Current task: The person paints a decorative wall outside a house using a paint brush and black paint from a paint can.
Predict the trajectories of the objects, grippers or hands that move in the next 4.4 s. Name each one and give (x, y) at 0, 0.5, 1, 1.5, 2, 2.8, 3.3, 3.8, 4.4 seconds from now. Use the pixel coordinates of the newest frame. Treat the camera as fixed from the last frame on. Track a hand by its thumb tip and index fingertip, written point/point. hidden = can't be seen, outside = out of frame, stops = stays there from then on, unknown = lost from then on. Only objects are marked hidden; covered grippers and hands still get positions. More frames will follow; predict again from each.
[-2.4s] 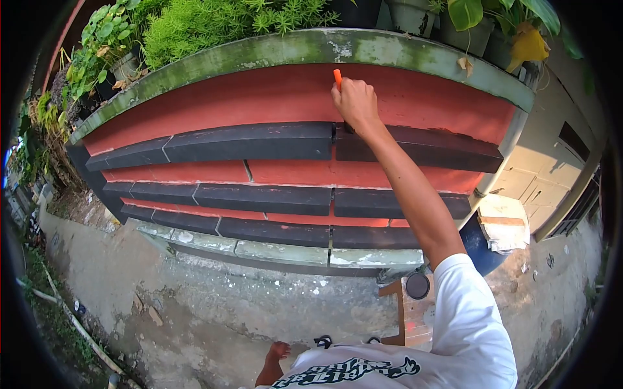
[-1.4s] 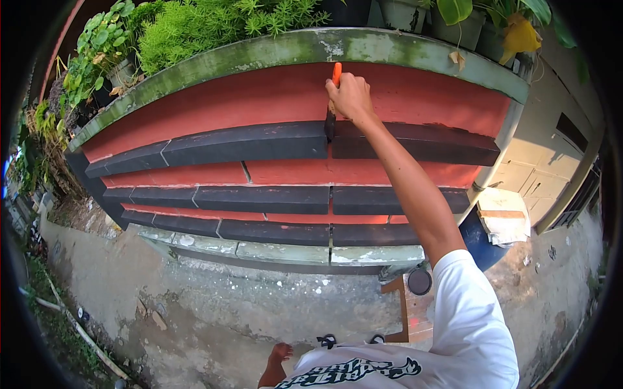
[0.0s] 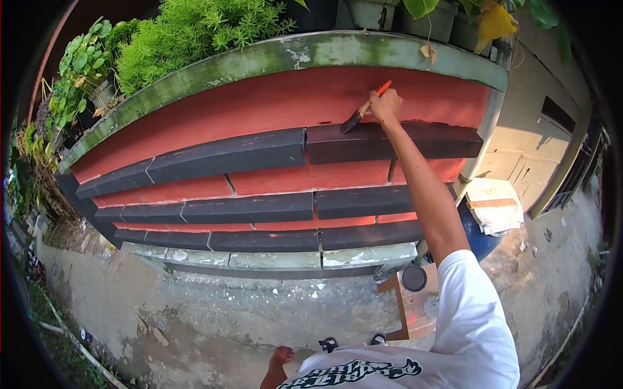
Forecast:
orange-handled paint brush: (366, 107) (405, 106) (449, 111) (489, 118) (462, 118) (479, 115) (410, 108) (340, 107) (357, 117)
left hand: (290, 347)/(294, 348) (299, 349)/(302, 350) (317, 346)/(320, 347) (337, 340)/(339, 342) (343, 337)/(344, 338) (337, 337)/(338, 337) (321, 345)/(323, 346) (301, 350)/(304, 351) (288, 356)/(291, 356)
right hand: (372, 91)/(376, 100) (410, 92)/(413, 101) (455, 98)/(458, 107) (493, 105)/(497, 112) (469, 106)/(467, 113) (477, 101)/(483, 109) (402, 98)/(409, 100) (331, 92)/(341, 98) (368, 99)/(362, 113)

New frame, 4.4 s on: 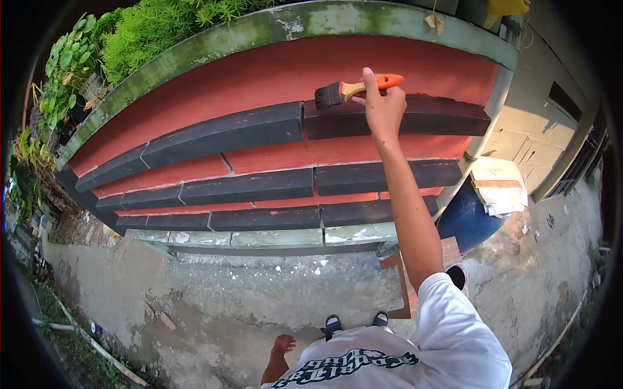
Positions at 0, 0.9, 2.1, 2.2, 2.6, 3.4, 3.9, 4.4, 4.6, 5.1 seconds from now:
orange-handled paint brush: (357, 88) (476, 291) (451, 280) (451, 281) (466, 283) (465, 232) (342, 239) (275, 198) (272, 179) (224, 171)
left hand: (291, 336)/(294, 336) (342, 324)/(342, 324) (350, 380)/(350, 381) (351, 378)/(352, 379) (351, 370)/(353, 371) (330, 376)/(331, 374) (285, 388)/(288, 387) (262, 362)/(266, 362) (261, 363)/(265, 362) (238, 329)/(242, 330)
right hand: (369, 70)/(363, 85) (481, 292)/(479, 293) (450, 276)/(450, 277) (451, 276)/(451, 277) (478, 282)/(472, 283) (475, 237)/(468, 233) (360, 248)/(353, 233) (276, 201)/(277, 191) (274, 182)/(274, 175) (223, 178)/(223, 170)

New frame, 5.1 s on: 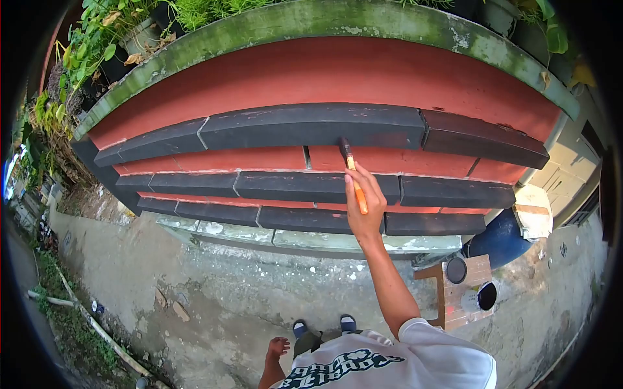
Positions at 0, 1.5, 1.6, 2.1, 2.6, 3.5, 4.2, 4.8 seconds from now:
orange-handled paint brush: (352, 171) (345, 159) (381, 159) (367, 167) (385, 173) (422, 165) (349, 165) (306, 158)
left hand: (284, 338)/(288, 338) (271, 320)/(274, 321) (272, 320)/(276, 320) (276, 321)/(280, 322) (278, 323)/(281, 324) (281, 330)/(284, 332) (256, 335)/(258, 336) (251, 332)/(254, 333)
right hand: (350, 179)/(351, 170) (345, 167)/(346, 159) (380, 164)/(381, 156) (368, 176)/(370, 168) (380, 182)/(382, 174) (415, 169)/(416, 162) (344, 168)/(347, 162) (303, 164)/(306, 157)

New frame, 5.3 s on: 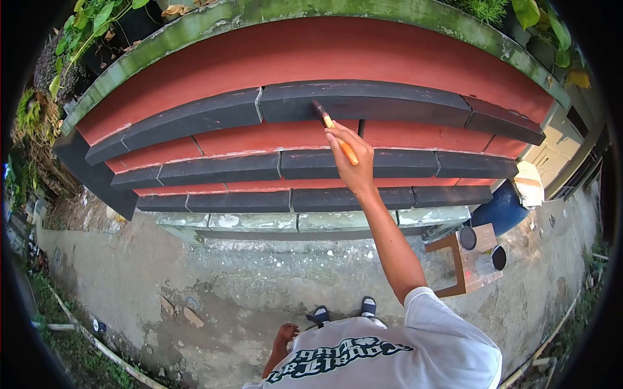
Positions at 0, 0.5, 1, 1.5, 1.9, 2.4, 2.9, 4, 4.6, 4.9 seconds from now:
orange-handled paint brush: (333, 129) (370, 133) (398, 135) (320, 136) (415, 134) (379, 128) (385, 123) (315, 126) (284, 126) (305, 125)
left hand: (296, 325)/(298, 325) (290, 326)/(292, 326) (285, 326)/(288, 326) (283, 326)/(286, 327) (287, 331)/(290, 332) (299, 329)/(298, 329) (292, 328)/(292, 329) (259, 326)/(262, 327) (256, 327)/(259, 328) (252, 324)/(254, 325)
right hand: (335, 136)/(334, 129) (367, 138)/(368, 130) (389, 140)/(390, 132) (320, 145)/(318, 137) (409, 138)/(411, 131) (378, 133)/(375, 128) (380, 127)/(380, 121) (312, 130)/(311, 122) (283, 131)/(282, 124) (299, 131)/(302, 123)

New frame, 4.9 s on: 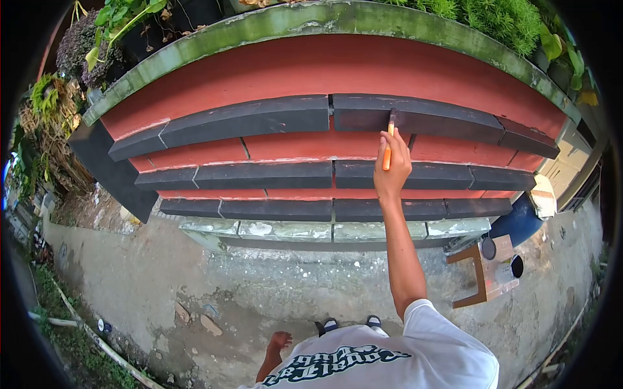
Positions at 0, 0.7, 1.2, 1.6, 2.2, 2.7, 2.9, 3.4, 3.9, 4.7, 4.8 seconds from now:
orange-handled paint brush: (390, 136) (367, 133) (409, 134) (337, 145) (370, 147) (354, 148) (434, 147) (379, 152) (489, 158) (513, 159) (506, 158)
left hand: (290, 333)/(292, 334) (289, 338)/(291, 336) (289, 341)/(291, 339) (289, 337)/(291, 336) (288, 343)/(290, 340) (288, 339)/(290, 339) (287, 335)/(290, 336) (302, 329)/(304, 329) (324, 330)/(326, 328) (354, 319)/(354, 321) (356, 319)/(356, 321)
right hand: (385, 141)/(387, 133) (362, 138)/(362, 131) (403, 137)/(404, 131) (341, 152)/(340, 144) (369, 155)/(368, 147) (357, 156)/(356, 148) (431, 150)/(432, 143) (380, 163)/(379, 153) (483, 161)/(485, 154) (509, 163)/(510, 157) (503, 162)/(504, 156)

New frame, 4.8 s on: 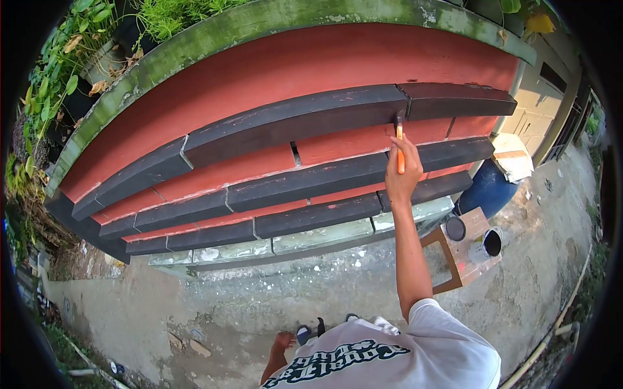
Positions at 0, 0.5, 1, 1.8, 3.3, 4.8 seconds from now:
orange-handled paint brush: (400, 140) (412, 140) (367, 139) (306, 148) (247, 163) (202, 183)
left hand: (293, 333)/(296, 334) (297, 334)/(301, 335) (300, 335)/(303, 336) (293, 343)/(297, 343) (250, 345)/(253, 346) (247, 350)/(251, 351)
right hand: (397, 147)/(396, 138) (409, 145)/(408, 137) (368, 145)/(365, 137) (304, 157)/(301, 149) (249, 171)/(244, 162) (205, 191)/(201, 186)

